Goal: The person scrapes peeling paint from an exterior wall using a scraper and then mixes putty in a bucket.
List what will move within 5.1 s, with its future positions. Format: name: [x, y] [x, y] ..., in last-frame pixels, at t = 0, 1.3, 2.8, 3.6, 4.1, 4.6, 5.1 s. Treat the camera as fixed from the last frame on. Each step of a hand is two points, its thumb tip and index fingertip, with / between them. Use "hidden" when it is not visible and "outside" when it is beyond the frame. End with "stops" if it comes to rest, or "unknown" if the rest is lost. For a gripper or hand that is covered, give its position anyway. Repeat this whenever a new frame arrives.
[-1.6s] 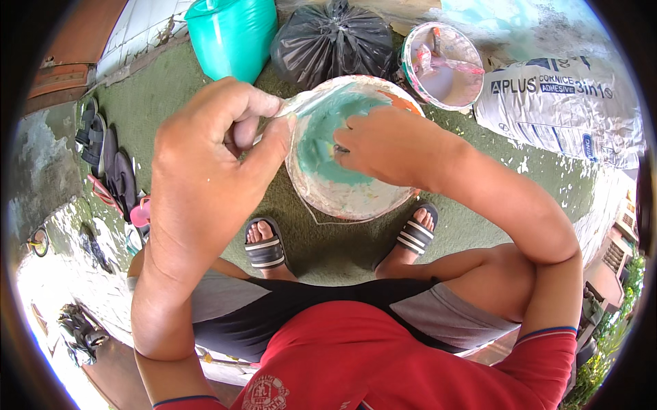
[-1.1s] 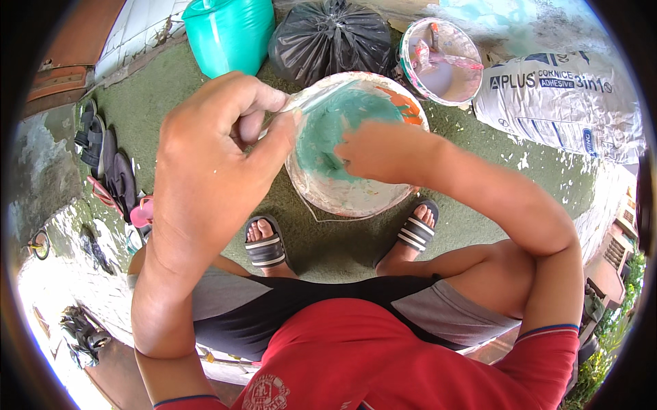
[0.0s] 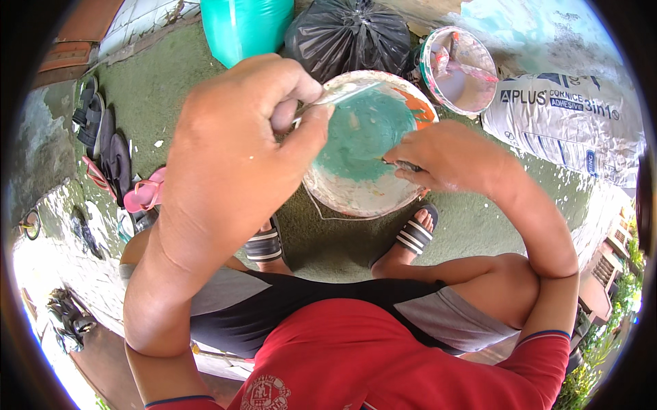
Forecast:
narrow putty knife with dark handle: [398, 163] [381, 152] [367, 149] [378, 153] [388, 137] [380, 153] [388, 135]
left hand: [313, 109]/[306, 102] [323, 110]/[318, 95] [320, 106]/[317, 95] [318, 108]/[314, 97] stops
right hand: [410, 173]/[396, 162] [388, 164]/[384, 152] [371, 154]/[371, 143] [382, 158]/[383, 149] [391, 147]/[391, 140] [387, 157]/[386, 148] [390, 146]/[390, 137]

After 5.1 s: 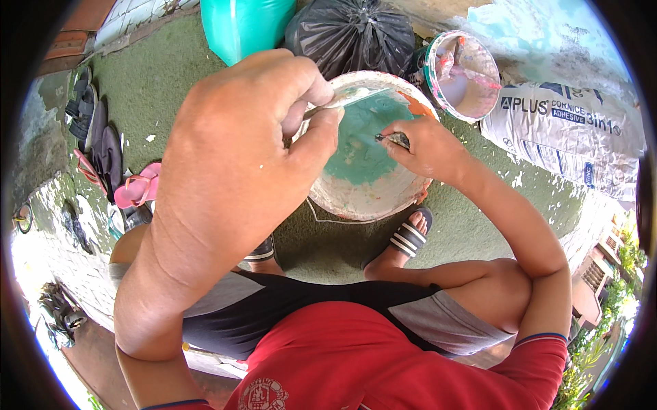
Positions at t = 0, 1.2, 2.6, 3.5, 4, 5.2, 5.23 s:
narrow putty knife with dark handle: [385, 137] [377, 138] [367, 137] [378, 120] [356, 144] [377, 114] [381, 113]
right hand: [387, 149]/[387, 140] [382, 152]/[381, 142] [368, 150]/[369, 139] [374, 132]/[377, 124] [360, 148]/[363, 138] [375, 123]/[381, 117] [379, 121]/[384, 116]

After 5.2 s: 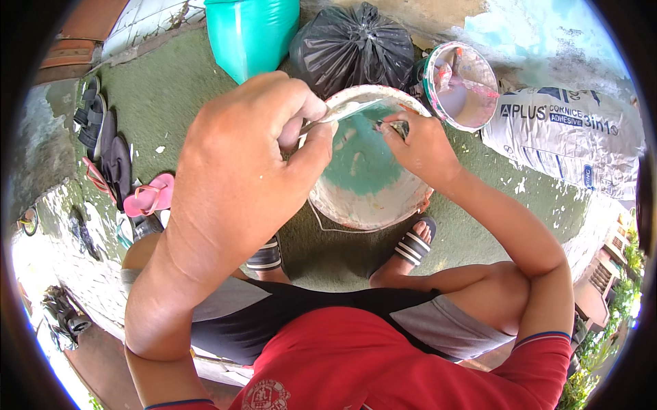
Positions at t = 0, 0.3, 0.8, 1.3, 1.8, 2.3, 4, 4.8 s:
wide metal scraper: [338, 114] [349, 114] [353, 114] [360, 117] [364, 114] [360, 115] [344, 122] [351, 121]
narrow putty knife with dark handle: [385, 125] [380, 134] [371, 161] [378, 145] [379, 160] [384, 151] [394, 161] [385, 174]
left hand: [314, 126]/[312, 117] [323, 126]/[319, 115] [333, 127]/[327, 115] [339, 130]/[333, 121] [340, 132]/[329, 121] [339, 129]/[331, 116] [329, 133]/[319, 122] [332, 134]/[322, 124]
right hand: [383, 133]/[388, 128] [381, 142]/[385, 137] [385, 185]/[376, 167] [393, 176]/[386, 155] [383, 188]/[382, 161] [383, 182]/[383, 159] [404, 184]/[397, 163] [394, 192]/[395, 175]

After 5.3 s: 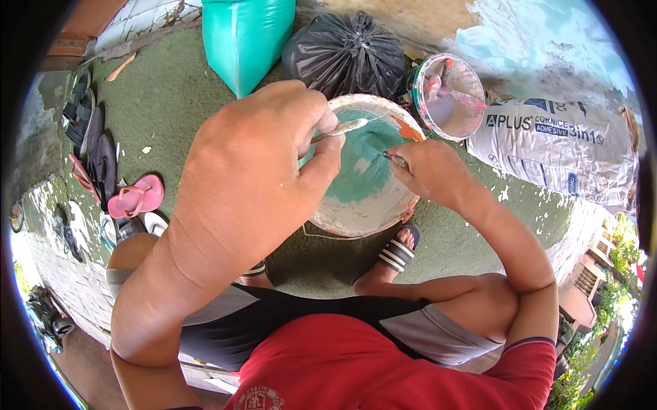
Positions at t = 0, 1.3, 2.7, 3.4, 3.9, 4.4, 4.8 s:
narrow putty knife with dark handle: [391, 157] [379, 184] [373, 195] [364, 143] [381, 169] [376, 156] [384, 168]
left hand: [326, 139]/[316, 131] [329, 145]/[320, 137] [336, 143]/[329, 134] [329, 143]/[319, 135] stops
right hand: [393, 171]/[391, 159] [388, 204]/[386, 184] [380, 207]/[387, 189] [397, 169]/[377, 142] [404, 193]/[390, 167] [405, 183]/[386, 155] [408, 185]/[388, 161]

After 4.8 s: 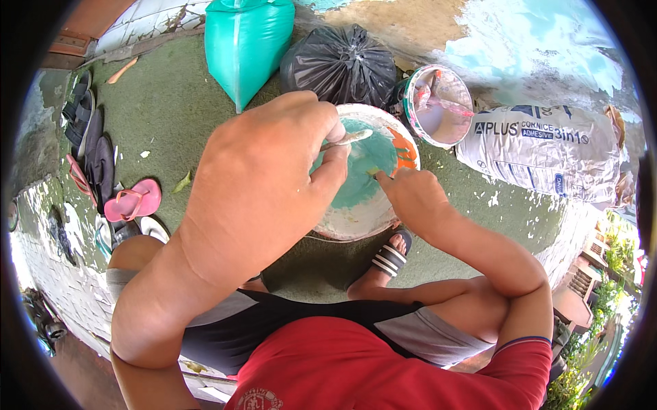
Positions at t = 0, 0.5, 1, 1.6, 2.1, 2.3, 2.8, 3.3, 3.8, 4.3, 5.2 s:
wide metal scraper: [349, 138] [351, 139] [348, 139] [346, 137] [355, 136] [348, 137] [356, 135] [356, 139] [356, 140] [352, 136] [342, 127]
narrow putty knife with dark handle: [376, 174] [373, 171] [375, 184] [347, 182] [362, 178] [369, 162] [389, 170] [401, 172] [417, 160] [386, 157] [372, 144]
right hand: [399, 191]/[379, 168] [393, 187]/[382, 166] [378, 194]/[380, 186] [368, 198]/[361, 185] [380, 192]/[371, 175] [387, 183]/[380, 166] [403, 180]/[399, 164] [404, 176]/[407, 162] [422, 167]/[433, 170] [402, 177]/[408, 172] [402, 159]/[395, 148]

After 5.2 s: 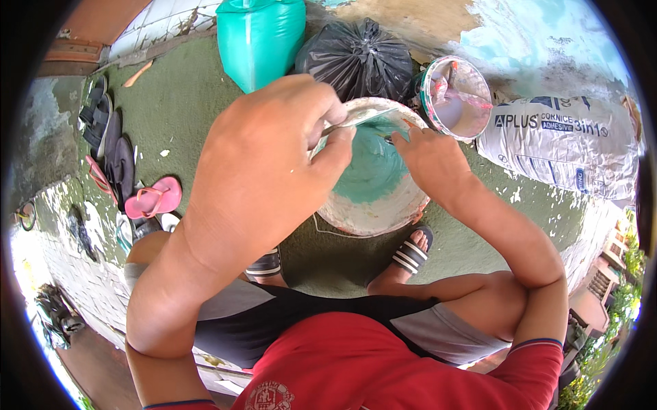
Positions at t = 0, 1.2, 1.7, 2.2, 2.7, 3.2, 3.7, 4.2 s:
wide metal scraper: [352, 120] [342, 120] [347, 118] [353, 127] [357, 128] [368, 131] stops
narrow putty knife with dark handle: [389, 138] [365, 156] [368, 161] [375, 150] [386, 156] [401, 178] [388, 187] [381, 175]
left hand: [334, 132]/[326, 123] [321, 132]/[317, 123] [329, 132]/[322, 122] [333, 137]/[326, 128] [336, 142]/[327, 132] [346, 143]/[335, 137] [343, 140]/[333, 131] [339, 142]/[333, 133]
right hand: [419, 153]/[412, 142] [384, 180]/[379, 172] [392, 180]/[383, 165] [399, 176]/[387, 156] [414, 175]/[397, 156] [413, 187]/[417, 179] [395, 194]/[403, 191] [392, 180]/[389, 173]

